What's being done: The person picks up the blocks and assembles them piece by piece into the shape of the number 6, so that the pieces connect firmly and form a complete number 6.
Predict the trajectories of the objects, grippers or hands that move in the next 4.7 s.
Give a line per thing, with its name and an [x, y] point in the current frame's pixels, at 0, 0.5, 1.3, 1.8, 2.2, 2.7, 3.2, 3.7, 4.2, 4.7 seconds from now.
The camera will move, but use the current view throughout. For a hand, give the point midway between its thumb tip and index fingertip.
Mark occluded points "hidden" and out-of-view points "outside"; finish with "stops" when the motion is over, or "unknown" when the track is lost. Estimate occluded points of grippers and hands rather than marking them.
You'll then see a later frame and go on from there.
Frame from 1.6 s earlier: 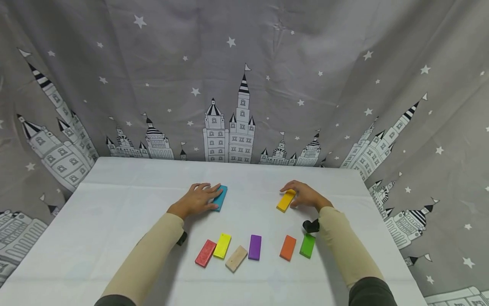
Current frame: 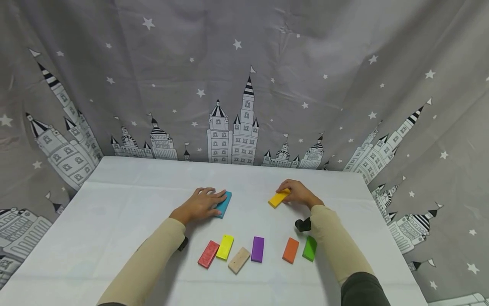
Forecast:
long golden-yellow block: [280, 197] [268, 193] [252, 188] [245, 186] [240, 185] [237, 185] stops
right hand: [270, 196] [259, 192] [244, 187] [237, 186] [233, 185] [229, 184] [228, 184] [227, 184] [239, 183] [250, 189]

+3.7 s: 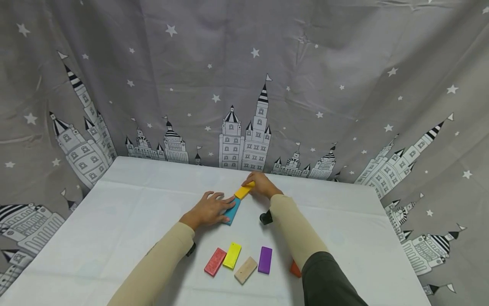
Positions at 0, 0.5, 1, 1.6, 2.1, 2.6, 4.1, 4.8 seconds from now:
green block: [320, 262] [320, 262] [320, 262] [320, 262] [320, 262] [320, 262] [322, 255] [315, 242]
right hand: [237, 189] [249, 189] [259, 196] [276, 214] [286, 227] [298, 238] [311, 252] [304, 240]

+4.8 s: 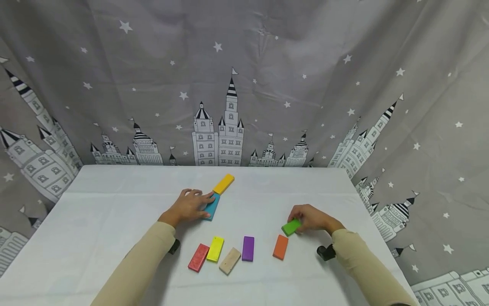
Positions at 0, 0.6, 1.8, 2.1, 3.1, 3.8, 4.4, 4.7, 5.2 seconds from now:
green block: [292, 227] [277, 221] [245, 219] [238, 220] [220, 225] stops
right hand: [283, 227] [269, 220] [237, 219] [230, 219] [211, 225] [210, 225] [222, 223] [234, 224] [254, 233]

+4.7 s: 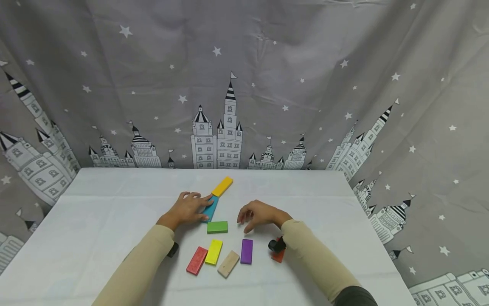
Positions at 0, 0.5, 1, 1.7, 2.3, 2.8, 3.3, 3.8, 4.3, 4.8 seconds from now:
orange block: [279, 253] [279, 253] [279, 253] [279, 248] [275, 242] [267, 232] [260, 227] [252, 225] [244, 223] [239, 224]
right hand: [233, 227] [252, 236] [263, 243] [270, 251] [266, 243] [258, 232] [250, 227] [243, 225] [234, 224] [230, 225]

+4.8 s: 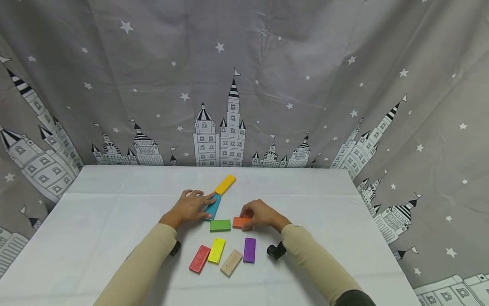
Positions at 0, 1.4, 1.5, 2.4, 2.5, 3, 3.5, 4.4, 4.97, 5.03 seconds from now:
purple block: [249, 250] [249, 250] [249, 250] [249, 250] [250, 250] [252, 249] [258, 247] [261, 236] stops
right hand: [232, 224] [233, 224] [233, 225] [237, 249] [236, 251] [238, 253] [246, 247] [248, 236] stops

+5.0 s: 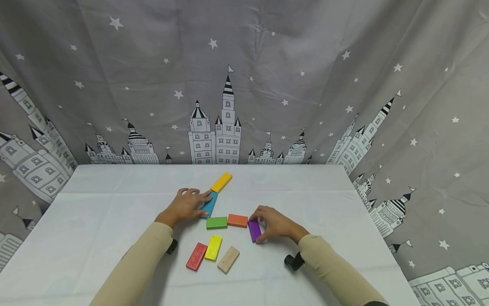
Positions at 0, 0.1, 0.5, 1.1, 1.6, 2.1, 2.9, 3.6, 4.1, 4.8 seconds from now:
right hand: [243, 231] [243, 230] [243, 231] [242, 232] [240, 231] [231, 239] [217, 259] [214, 266] [213, 264] [218, 257]

